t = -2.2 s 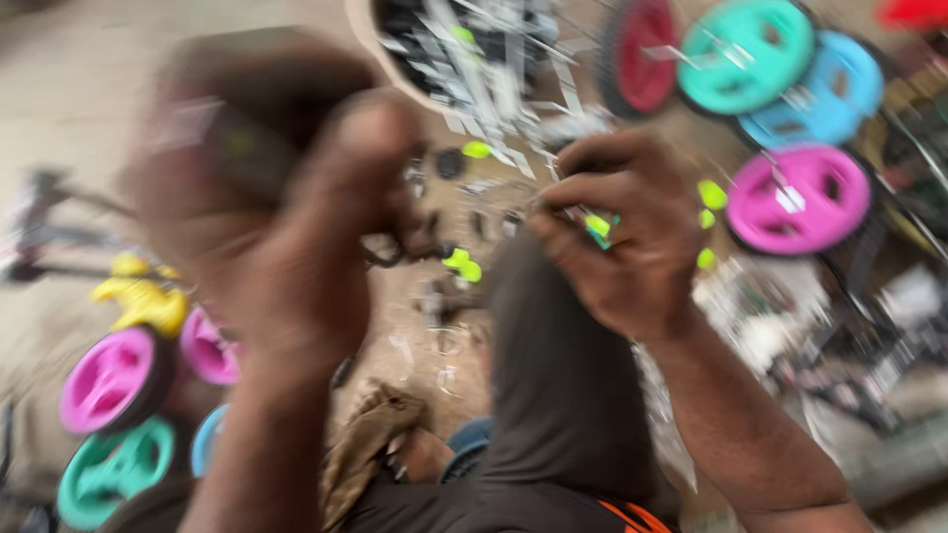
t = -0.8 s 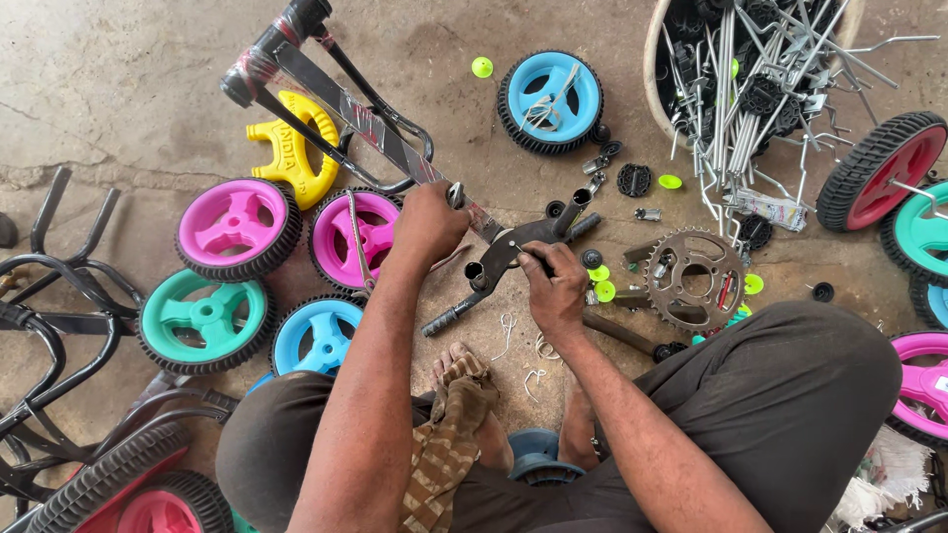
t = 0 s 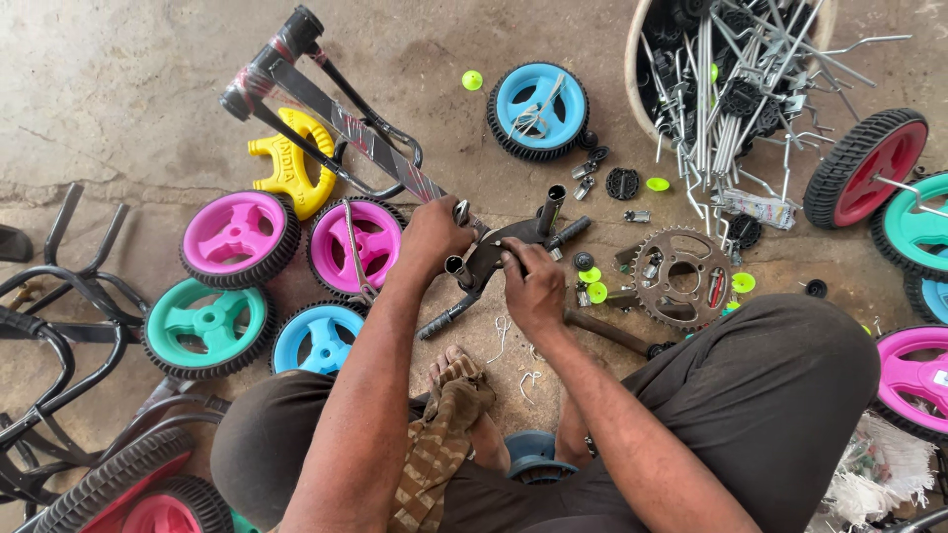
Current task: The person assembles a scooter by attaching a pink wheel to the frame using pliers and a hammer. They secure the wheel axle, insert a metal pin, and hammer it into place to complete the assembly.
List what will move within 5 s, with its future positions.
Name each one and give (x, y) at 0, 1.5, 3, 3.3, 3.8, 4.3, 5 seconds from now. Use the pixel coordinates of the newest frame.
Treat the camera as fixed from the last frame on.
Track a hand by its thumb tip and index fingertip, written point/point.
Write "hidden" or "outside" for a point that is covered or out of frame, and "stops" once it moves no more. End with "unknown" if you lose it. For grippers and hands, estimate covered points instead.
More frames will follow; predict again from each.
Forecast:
black metal scooter frame: (403, 170) (404, 172) (413, 161) (404, 168) (397, 174) (382, 180) (377, 164)
silver steel pliers: hidden (536, 287) (510, 289) (528, 263) (534, 244) (530, 232) (510, 232)
left hand: (469, 232)/(458, 220) (500, 237)/(489, 224) (488, 204)/(472, 213) (460, 207)/(452, 218) (438, 231)/(456, 260) (417, 231)/(450, 242) (426, 232)/(458, 233)
right hand: (504, 251)/(507, 238) (523, 331)/(524, 307) (505, 340)/(501, 302) (523, 312)/(533, 279) (541, 289)/(548, 230) (549, 268)/(543, 225) (550, 282)/(512, 239)

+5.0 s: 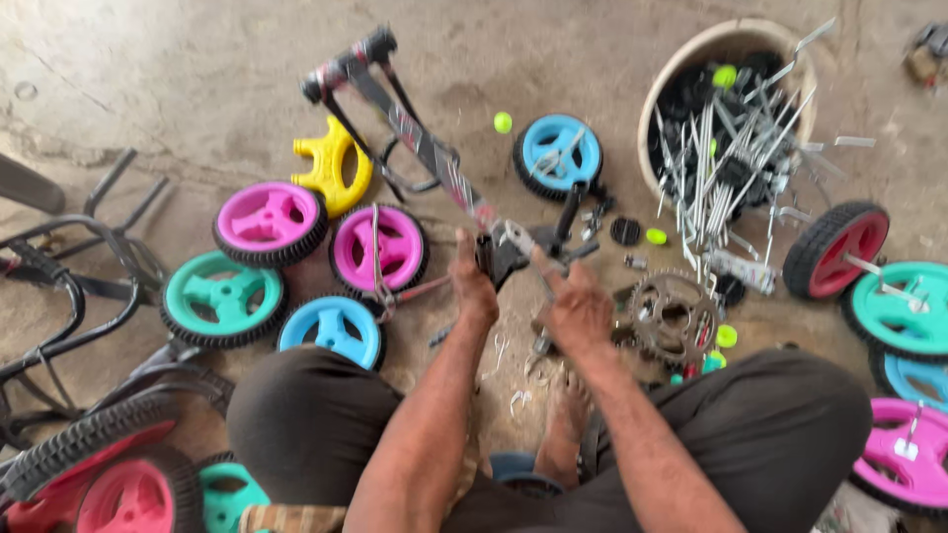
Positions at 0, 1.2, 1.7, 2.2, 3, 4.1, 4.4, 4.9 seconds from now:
black metal scooter frame: (441, 166) (449, 178) (445, 184) (446, 184) stops
silver steel pliers: (533, 252) (559, 243) (553, 196) (535, 206) (528, 221) (522, 211) (506, 230) (525, 239)
left hand: (460, 239)/(486, 247) (526, 227)/(531, 221) (519, 218)/(529, 232) (485, 278)/(478, 272) (517, 276)/(498, 244) (516, 277)/(501, 241) (519, 277)/(503, 246) (511, 277)/(509, 248)
right hand: (560, 302)/(535, 256) (575, 263)/(571, 253) (526, 186)/(555, 143) (537, 205)/(538, 163) (542, 226)/(530, 166) (514, 208)/(504, 187) (490, 201)/(487, 211) (527, 231)/(519, 227)

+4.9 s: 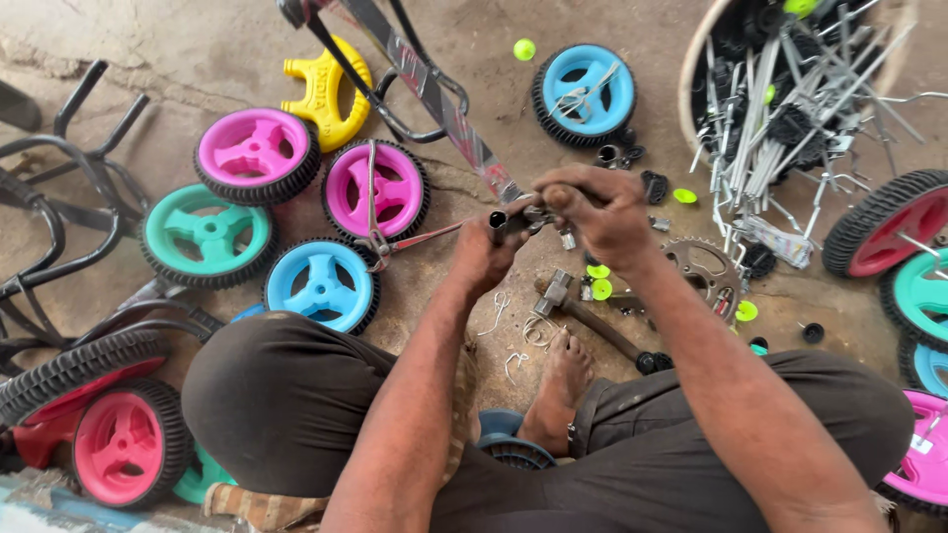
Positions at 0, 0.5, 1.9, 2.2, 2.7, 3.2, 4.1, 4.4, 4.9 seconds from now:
black metal scooter frame: (459, 130) (452, 117) (463, 110) (474, 94) (460, 103) (472, 95) (472, 95) (489, 108) (477, 95)
silver steel pliers: (545, 204) (535, 182) (533, 272) (528, 265) (530, 261) (537, 260) (543, 262) stops
red-handled slip-joint pliers: (384, 237) (384, 237) (384, 237) (384, 237) (384, 237) (396, 222) (541, 66) (575, 112) (615, 104)
left hand: (527, 238)/(527, 204) (531, 238)/(526, 218) (524, 248)/(527, 204) (531, 238)/(526, 200) (508, 257)/(501, 195) (410, 239)/(399, 209) (553, 59)/(562, 68) (584, 74)/(584, 100) (652, 64)/(625, 128)
right hand: (549, 195)/(540, 187) (512, 195)/(501, 175) (534, 312)/(510, 272) (528, 289)/(512, 277) (538, 276)/(515, 289) (544, 279)/(517, 288) (551, 284)/(528, 292) stops

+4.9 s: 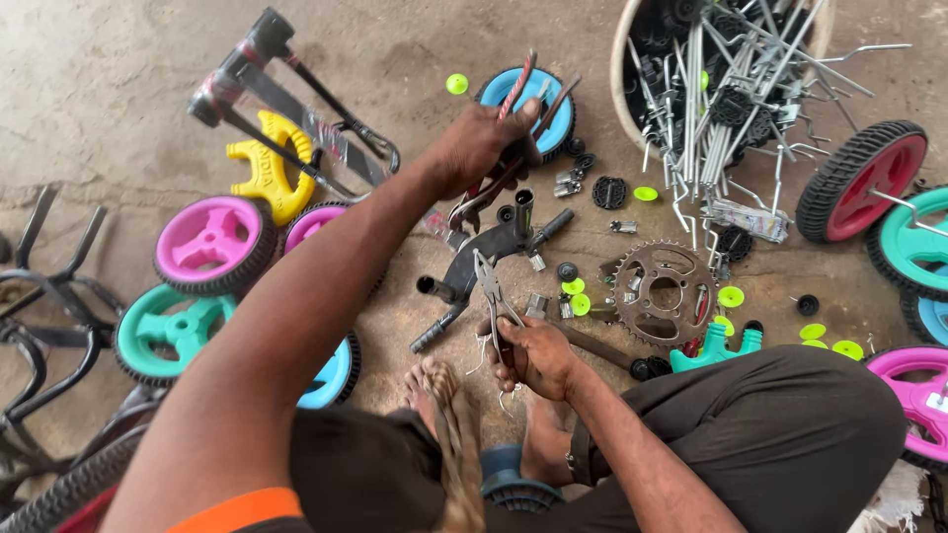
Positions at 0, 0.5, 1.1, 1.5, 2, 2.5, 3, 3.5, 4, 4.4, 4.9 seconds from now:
black metal scooter frame: (370, 170) (372, 158) (374, 163) (377, 165) (375, 168) (377, 173) (366, 178) (364, 181) (351, 162) (355, 169) (366, 172)
silver steel pliers: (495, 301) (494, 295) (490, 299) (488, 301) (487, 300) (487, 296) (492, 297) (505, 288) (501, 291) (500, 292) (514, 283)
red-handled slip-joint pliers: (501, 155) (476, 128) (486, 134) (492, 131) (498, 132) (508, 135) (505, 135) (505, 137) (450, 104) (468, 118) (482, 115)
left hand: (533, 102)/(530, 162) (502, 99)/(514, 159) (522, 115)/(522, 176) (527, 121)/(529, 175) (540, 127)/(525, 180) (559, 194)/(548, 172) (561, 193)/(550, 185) (563, 191)/(541, 169) (508, 125)/(508, 169) (536, 142)/(531, 178) (551, 155)/(548, 181)
right hand: (503, 323)/(486, 337) (504, 318)/(487, 331) (499, 320)/(481, 334) (498, 320)/(477, 336) (497, 322)/(476, 337) (498, 319)/(476, 335) (512, 320)/(500, 346) (531, 298)/(526, 331) (525, 305)/(512, 334) (525, 306)/(513, 333) (544, 285)/(553, 310)

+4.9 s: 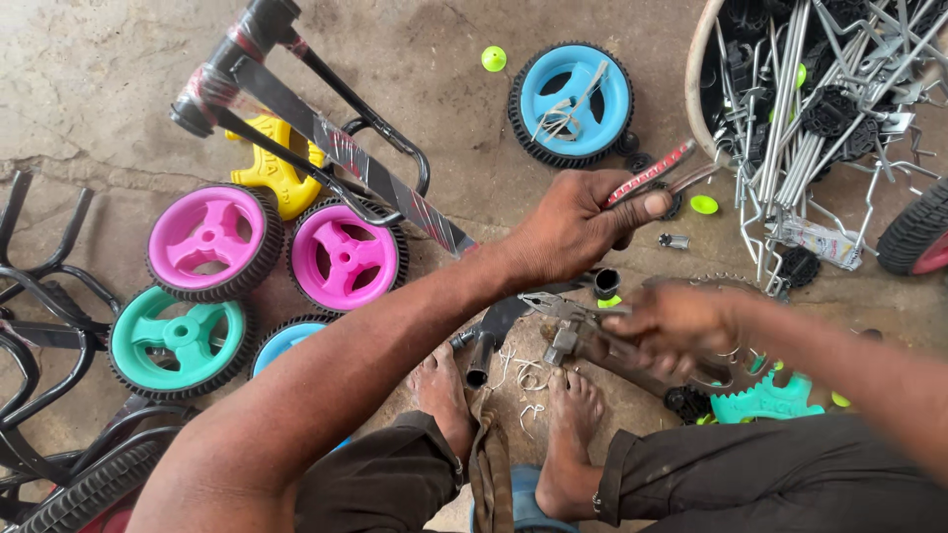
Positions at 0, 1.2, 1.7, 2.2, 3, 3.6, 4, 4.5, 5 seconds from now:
black metal scooter frame: (412, 204) (442, 209) (422, 202) (423, 207) (419, 205) (424, 203) (424, 211) (428, 210) (417, 212)
silver steel pliers: (570, 312) (545, 366) (535, 343) (530, 336) (524, 338) (531, 346) (566, 362) (591, 353) (534, 366)
red-handled slip-joint pliers: (613, 203) (385, 372) (458, 333) stops
left hand: (658, 202)/(641, 221) (431, 252)/(401, 242) (513, 295)/(508, 277) (505, 301)/(513, 280) (507, 299)/(505, 283) (515, 304)/(522, 285) (533, 308)/(525, 287) (532, 293)/(516, 282) (513, 314)/(503, 283)
right hand: (608, 320)/(614, 346) (565, 436)/(536, 369) (561, 412)/(514, 340) (554, 406)/(505, 354) (542, 365)/(496, 361) (541, 400)/(502, 373) (583, 439)/(533, 372) (601, 433)/(556, 366) (578, 446)/(515, 384)

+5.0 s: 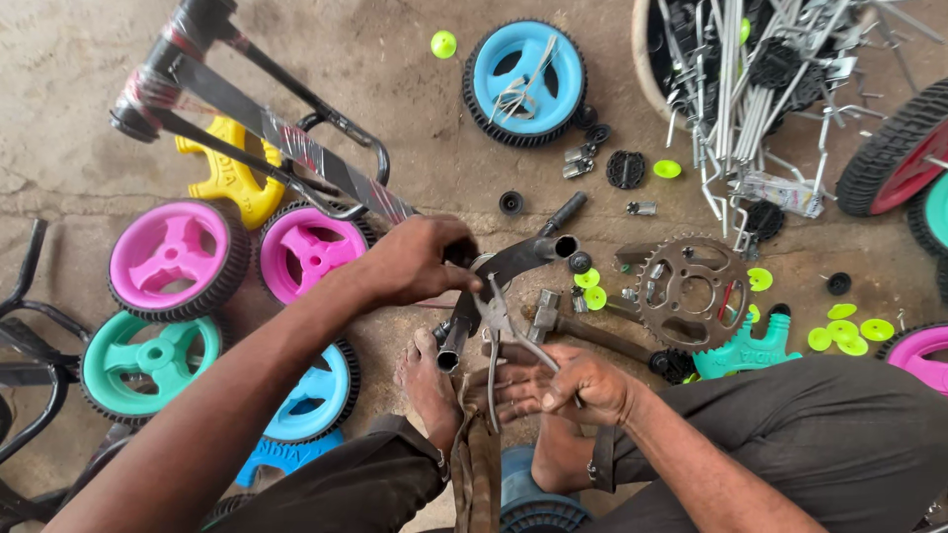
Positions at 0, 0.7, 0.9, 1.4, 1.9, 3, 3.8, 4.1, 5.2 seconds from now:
black metal scooter frame: (370, 195) (361, 194) (362, 198) (355, 191) (354, 190) (351, 183) (359, 188) stops
silver steel pliers: (501, 333) (507, 315) (502, 317) (494, 316) (490, 311) (490, 323) (486, 320) (482, 326) (503, 348)
left hand: (476, 286)/(465, 258) (474, 286)/(455, 257) (473, 285)/(455, 258) (461, 265)/(455, 246) (450, 226)/(449, 218) (455, 260)/(453, 238) (463, 278)/(453, 257) (465, 279)/(452, 259) (473, 281)/(464, 268)
right hand: (547, 402)/(486, 353) (541, 336)/(493, 339) (532, 335)/(482, 348) (520, 349)/(472, 356) (522, 370)/(468, 363) (530, 399)/(461, 347) (501, 360)/(448, 361) (495, 352)/(444, 366) (521, 425)/(480, 372)

